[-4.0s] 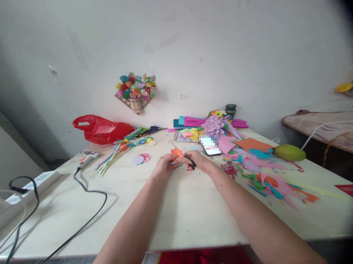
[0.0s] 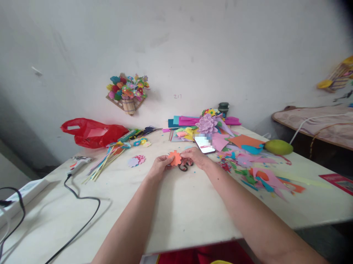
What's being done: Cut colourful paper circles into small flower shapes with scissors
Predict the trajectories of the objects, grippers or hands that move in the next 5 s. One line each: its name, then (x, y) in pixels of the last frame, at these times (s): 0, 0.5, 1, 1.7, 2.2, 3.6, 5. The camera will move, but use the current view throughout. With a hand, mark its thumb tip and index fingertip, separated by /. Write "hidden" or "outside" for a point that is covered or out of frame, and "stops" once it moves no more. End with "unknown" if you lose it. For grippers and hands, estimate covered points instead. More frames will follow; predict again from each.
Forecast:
black-handled scissors: (182, 164) (182, 164) (182, 164) (182, 164) (182, 164) (182, 149) (178, 158)
orange paper flower: (175, 158) (175, 158) (175, 159) (185, 146) (186, 149) hidden (185, 149)
lilac paper flower: hidden hidden hidden (172, 155) (172, 155) (175, 157) (164, 154)
left hand: (175, 158)/(173, 161) (175, 158)/(174, 162) (174, 157)/(174, 161) (177, 159)/(173, 161) (175, 157)/(173, 161) (176, 159)/(176, 161) (167, 153)/(166, 153)
right hand: (180, 155)/(180, 158) (180, 157)/(181, 154) (177, 158)/(179, 159) (188, 145)/(188, 147) (189, 152)/(188, 150) (179, 157)/(179, 149) (174, 161)/(179, 165)

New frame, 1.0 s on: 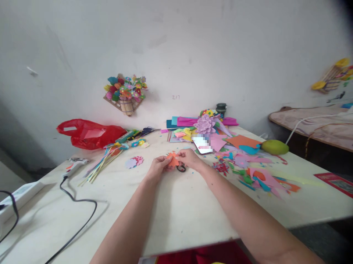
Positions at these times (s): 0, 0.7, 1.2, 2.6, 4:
black-handled scissors: (180, 166) (180, 166) (180, 166) (180, 150) (176, 159)
orange paper flower: (173, 160) (184, 147) (184, 150) hidden (184, 150)
lilac paper flower: hidden (171, 156) (170, 156) (173, 158) (162, 155)
left hand: (173, 158)/(172, 161) (175, 160)/(171, 162) (173, 158)/(171, 162) (174, 160)/(174, 162) (165, 154)/(164, 153)
right hand: (175, 158)/(177, 160) (187, 146)/(186, 148) (187, 153)/(187, 151) (178, 157)/(178, 150) (172, 162)/(178, 166)

